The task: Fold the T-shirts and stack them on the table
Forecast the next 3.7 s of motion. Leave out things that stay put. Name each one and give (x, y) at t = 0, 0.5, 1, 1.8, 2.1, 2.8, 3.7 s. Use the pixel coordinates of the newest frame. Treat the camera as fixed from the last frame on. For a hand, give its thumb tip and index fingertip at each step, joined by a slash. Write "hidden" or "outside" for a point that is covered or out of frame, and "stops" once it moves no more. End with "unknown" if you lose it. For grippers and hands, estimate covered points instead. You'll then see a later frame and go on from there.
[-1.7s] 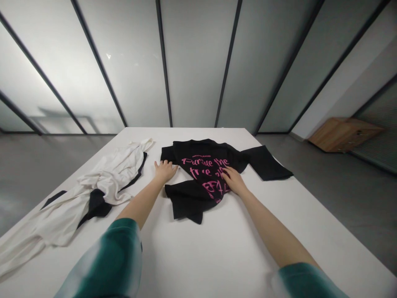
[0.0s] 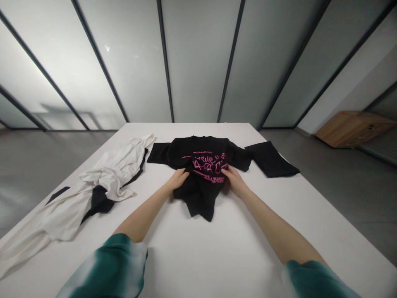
left hand: (189, 172)/(191, 176) (175, 177)/(170, 178) (187, 176)/(195, 172) (180, 164)/(176, 155) (170, 159)/(161, 153) (165, 164)/(156, 159) (166, 164)/(156, 160)
right hand: (221, 170)/(219, 165) (249, 157)/(250, 153) (228, 176)/(225, 173) (220, 165)/(224, 158) (228, 160)/(230, 156) (245, 159)/(244, 152) (251, 158)/(259, 159)

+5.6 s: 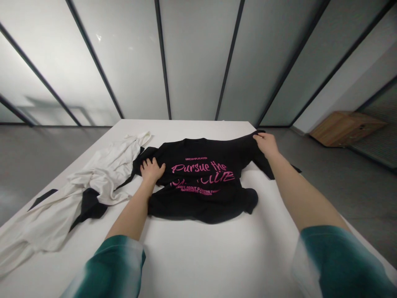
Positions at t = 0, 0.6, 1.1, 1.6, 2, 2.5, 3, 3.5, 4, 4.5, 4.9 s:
left hand: (163, 164)/(153, 159) (163, 164)/(153, 159) (163, 164)/(153, 159) (164, 164)/(153, 159) (158, 160)/(154, 154) (145, 163)/(143, 160) (156, 159)/(145, 154) (163, 161)/(165, 162) (167, 163)/(151, 158) (153, 159)/(150, 159) (126, 156)/(118, 155)
right hand: (253, 136)/(251, 138) (212, 161)/(210, 157) (220, 158)/(224, 151) (217, 165)/(219, 157) (220, 168)/(223, 162) stops

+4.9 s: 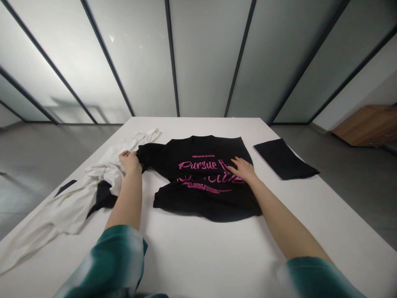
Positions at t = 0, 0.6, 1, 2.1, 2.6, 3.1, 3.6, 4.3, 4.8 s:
left hand: (135, 151)/(128, 151) (133, 153)/(134, 151) (143, 151)/(128, 151) (186, 153)/(185, 146) (181, 159)/(176, 155) (175, 144)/(176, 142) (184, 148)/(181, 146) (186, 158)/(186, 159) (199, 159)/(195, 149)

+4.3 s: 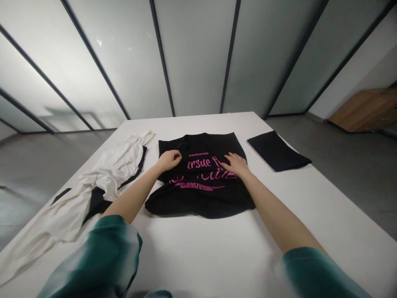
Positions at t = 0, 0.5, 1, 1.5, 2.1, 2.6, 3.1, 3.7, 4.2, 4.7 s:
left hand: (180, 158)/(181, 158) (194, 158)/(190, 148) (185, 163)/(181, 153) (182, 164)/(181, 161) (166, 156)/(166, 153) (165, 147)/(166, 148) (164, 127)/(163, 126) (170, 186)/(166, 179) (163, 190)/(164, 184) (152, 189)/(156, 173)
right hand: (222, 163)/(224, 156) (222, 164)/(224, 156) (222, 164)/(224, 156) (221, 163)/(224, 156) (232, 155)/(230, 151) (234, 144)/(233, 144) (233, 127)/(237, 121) (247, 188)/(247, 185) (254, 183)/(259, 186) (273, 187)/(267, 173)

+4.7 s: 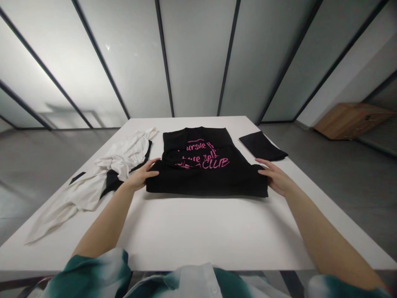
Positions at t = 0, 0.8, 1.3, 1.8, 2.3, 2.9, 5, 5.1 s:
black T-shirt with pink lettering: (203, 162) (198, 149) (198, 149) (198, 158) (199, 161) (200, 162) (199, 152) (199, 151)
left hand: (159, 172)/(162, 160) (159, 153)/(157, 149) (159, 162)/(159, 161) (154, 174)/(149, 174) (166, 152)/(161, 149) (164, 147)/(157, 142) unknown
right hand: (256, 172)/(253, 162) (240, 155)/(241, 148) (237, 159)/(239, 156) (243, 181)/(243, 175) (229, 155)/(231, 152) (236, 146)/(239, 144) (244, 160)/(246, 161) (244, 160)/(248, 161)

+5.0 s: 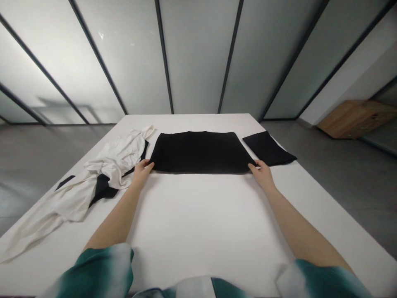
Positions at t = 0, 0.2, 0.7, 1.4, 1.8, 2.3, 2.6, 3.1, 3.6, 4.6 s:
black T-shirt with pink lettering: (200, 153) (200, 153) (200, 153) (200, 153) (200, 153) (200, 153) (199, 159) (198, 163) (199, 163) (205, 158)
right hand: (249, 164)/(250, 164) (249, 163)/(252, 164) (253, 165)/(255, 165) (245, 166)/(244, 158) (236, 171)/(236, 163) (245, 167)/(246, 161) (247, 160)/(245, 158) (252, 161)/(252, 160) (225, 175)/(224, 175) (257, 143)/(257, 151)

